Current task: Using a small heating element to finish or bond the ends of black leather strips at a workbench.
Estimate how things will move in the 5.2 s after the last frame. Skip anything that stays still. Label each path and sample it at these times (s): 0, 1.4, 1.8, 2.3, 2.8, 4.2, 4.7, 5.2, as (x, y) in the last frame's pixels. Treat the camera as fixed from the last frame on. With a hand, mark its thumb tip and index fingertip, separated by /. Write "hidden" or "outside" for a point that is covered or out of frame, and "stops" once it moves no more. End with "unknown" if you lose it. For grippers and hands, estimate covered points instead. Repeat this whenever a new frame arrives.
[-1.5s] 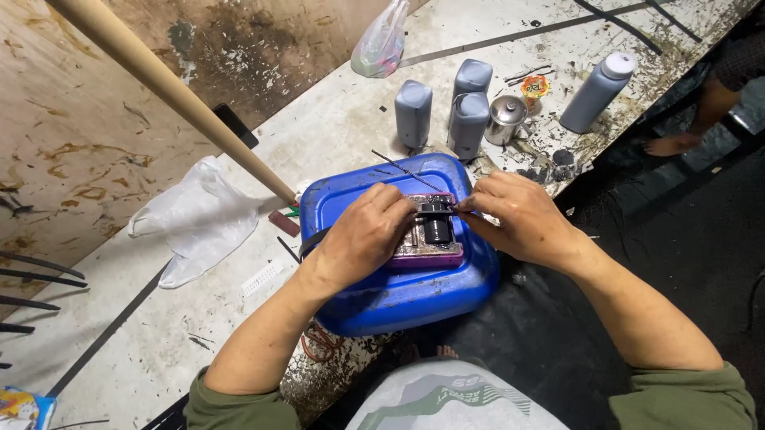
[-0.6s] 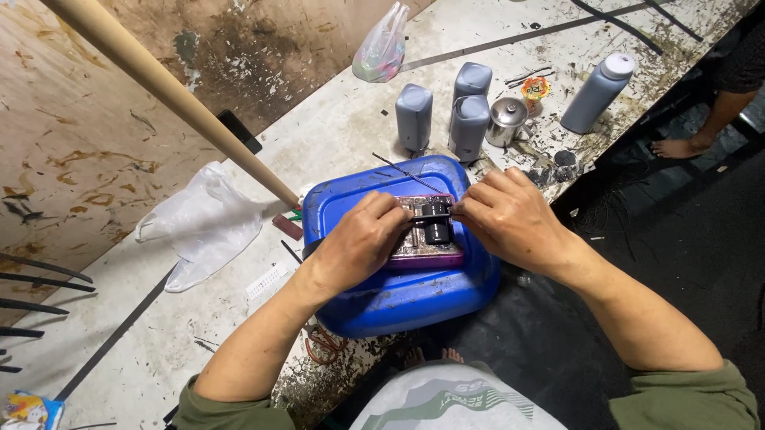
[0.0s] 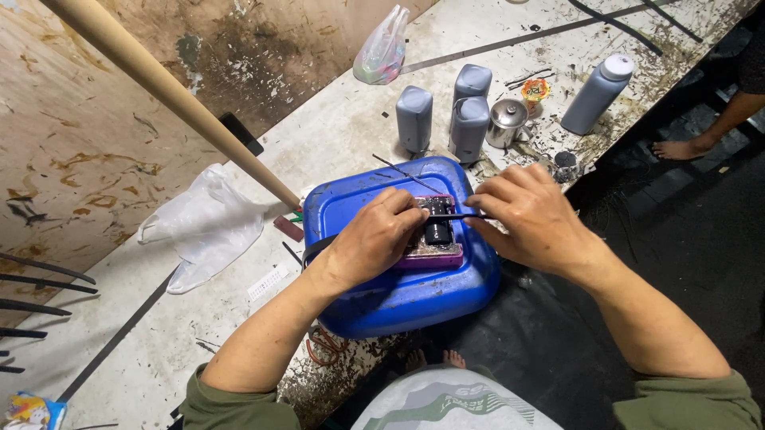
black leather strip: (445, 216) (459, 218) (464, 218) (469, 219) (463, 218) (463, 221) (455, 218) (441, 220)
right hand: (468, 217)/(474, 207) (494, 212)/(501, 215) (511, 215)/(513, 218) (529, 217)/(532, 222) (494, 224)/(494, 208) (523, 222)/(533, 224) (481, 220)/(481, 209) (457, 213)/(471, 217)

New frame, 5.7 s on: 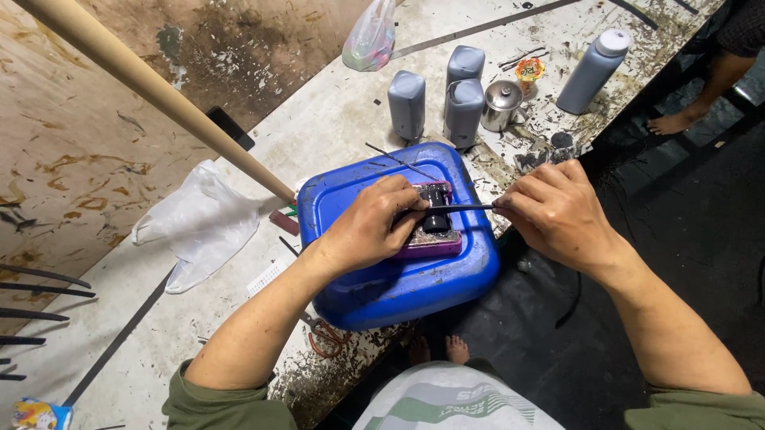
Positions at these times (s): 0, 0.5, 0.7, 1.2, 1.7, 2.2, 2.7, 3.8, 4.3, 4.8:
black leather strip: (457, 208) (407, 201) (398, 205) (405, 206) (449, 202) (455, 202) (443, 206) (468, 203) (437, 206) (457, 209)
left hand: (416, 217)/(421, 213) (366, 211)/(372, 205) (358, 217)/(366, 211) (365, 218)/(371, 212) (406, 210)/(415, 209) (419, 208)/(427, 211) (418, 207)/(430, 208) (428, 208)/(427, 211) (418, 210)/(429, 209) (418, 212)/(430, 206)
right hand: (499, 204)/(506, 204) (447, 194)/(458, 191) (436, 196)/(447, 194) (444, 196)/(455, 196) (489, 200)/(491, 200) (489, 209)/(498, 195) (460, 201)/(470, 201) (522, 213)/(532, 201) (451, 204)/(461, 200) (485, 208)/(496, 206)

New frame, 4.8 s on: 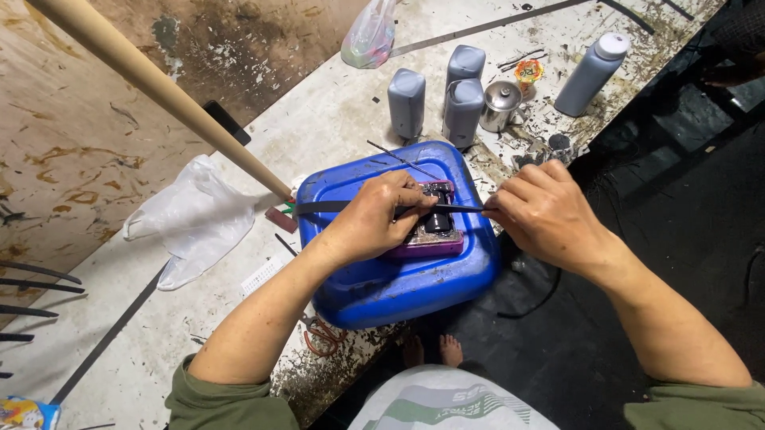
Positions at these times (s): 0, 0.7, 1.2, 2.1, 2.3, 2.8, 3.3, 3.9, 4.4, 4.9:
black leather strip: (460, 209) (488, 210) (443, 204) (469, 209) (481, 210) (496, 211) (444, 206) (470, 212) (499, 217) (499, 212)
right hand: (488, 208)/(498, 206) (544, 221)/(554, 220) (445, 206)/(451, 197) (494, 210)/(503, 210) (514, 213)/(525, 213) (540, 224)/(553, 221) (449, 207)/(452, 201) (490, 214)/(497, 211) (534, 224)/(546, 226) (524, 238)/(533, 223)

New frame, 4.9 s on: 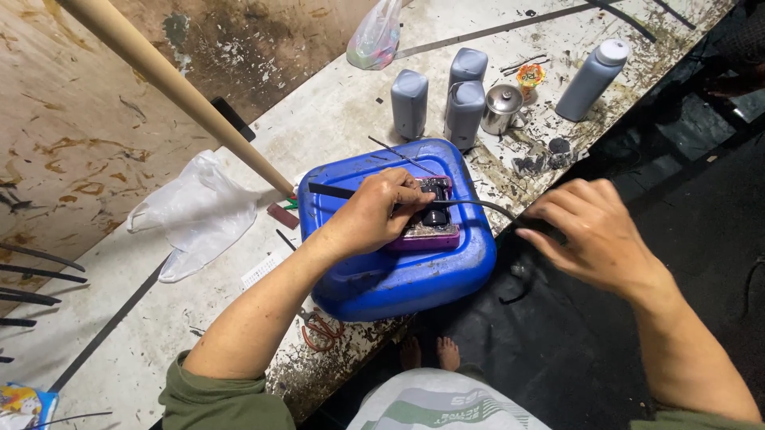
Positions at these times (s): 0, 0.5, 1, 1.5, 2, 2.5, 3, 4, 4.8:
black leather strip: (496, 208) (442, 203) (467, 209) (493, 216) (474, 208) (447, 204) (469, 209) (497, 207) (522, 278)
left hand: (426, 205)/(436, 201) (421, 206)/(430, 206) (421, 206)/(430, 206) (423, 207)/(436, 196) (419, 204)/(429, 202) (422, 204)/(430, 199) (420, 205)/(433, 200) (450, 200)/(469, 192) (493, 276)/(485, 275)
right hand: (520, 234)/(529, 219) (448, 201)/(457, 199) (486, 213)/(496, 214) (517, 225)/(533, 227) (487, 216)/(492, 204) (459, 203)/(469, 204) (487, 209)/(501, 208) (521, 203)/(545, 211) (538, 287)/(552, 296)

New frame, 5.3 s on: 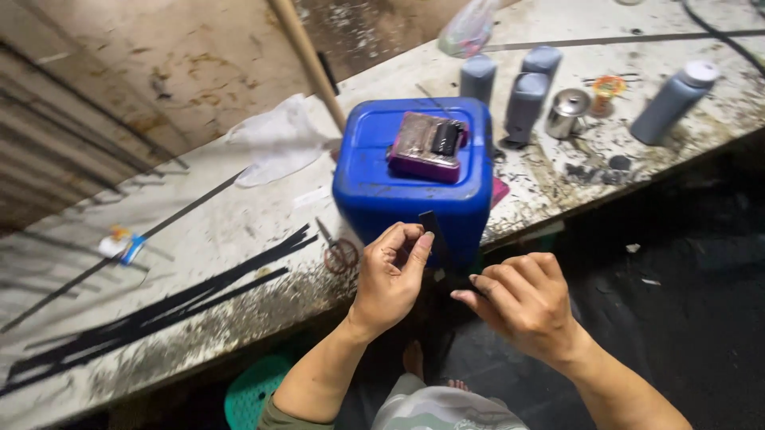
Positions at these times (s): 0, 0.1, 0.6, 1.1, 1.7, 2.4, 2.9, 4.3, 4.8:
black leather strip: (447, 263) (436, 274) (384, 302) (339, 308) (313, 297) (345, 279) (378, 255) (372, 298) (359, 329)
thin metal applicator rod: (435, 103) (435, 103) (435, 103) (435, 103) (435, 103) (435, 103) (436, 96) (401, 250) (368, 288)
left hand: (428, 236)/(427, 250) (413, 242)/(414, 255) (339, 253)/(349, 264) (297, 271)/(311, 279) (307, 300)/(306, 302) (330, 264)/(332, 265) (356, 234)/(357, 232) (346, 287)/(350, 291) (321, 313)/(320, 313)
right hand: (453, 290)/(478, 285) (458, 286)/(478, 290) (424, 296)/(432, 292) (350, 327)/(359, 302) (323, 314)/(337, 305) (404, 210)/(410, 216) (448, 111)/(458, 105) (427, 239)/(429, 227) (392, 268)/(394, 257)

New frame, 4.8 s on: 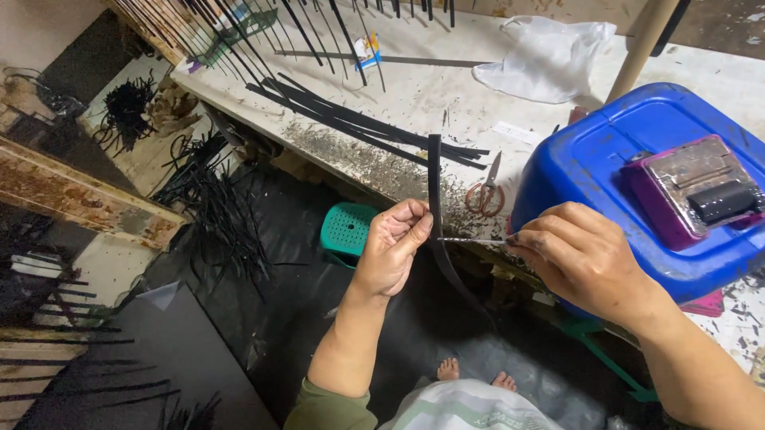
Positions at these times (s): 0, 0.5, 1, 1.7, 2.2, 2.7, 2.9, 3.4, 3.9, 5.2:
black leather strip: (442, 257) (422, 233) (406, 229) (401, 250) (388, 239) (383, 237) (383, 235) (403, 242) (430, 244) (463, 264)
thin metal applicator rod: (478, 240) (503, 231) (490, 234) (449, 227) (489, 230) (494, 237) (493, 230) (554, 211) outside (744, 140)
left hand: (431, 220)/(431, 219) (407, 213)/(407, 216) (394, 219)/(393, 214) (381, 219)/(384, 220) (366, 208)/(369, 210) (363, 211)/(366, 211) (365, 213)/(361, 221) (386, 213)/(388, 213) (416, 228)/(416, 224) (453, 252)/(446, 256)
right hand: (512, 247)/(523, 241) (515, 239)/(529, 237) (492, 241)/(504, 237) (481, 235)/(492, 235) (509, 239)/(525, 240) (516, 246)/(535, 251) (517, 250)/(536, 248) (575, 234)/(591, 242) outside (750, 157)/outside

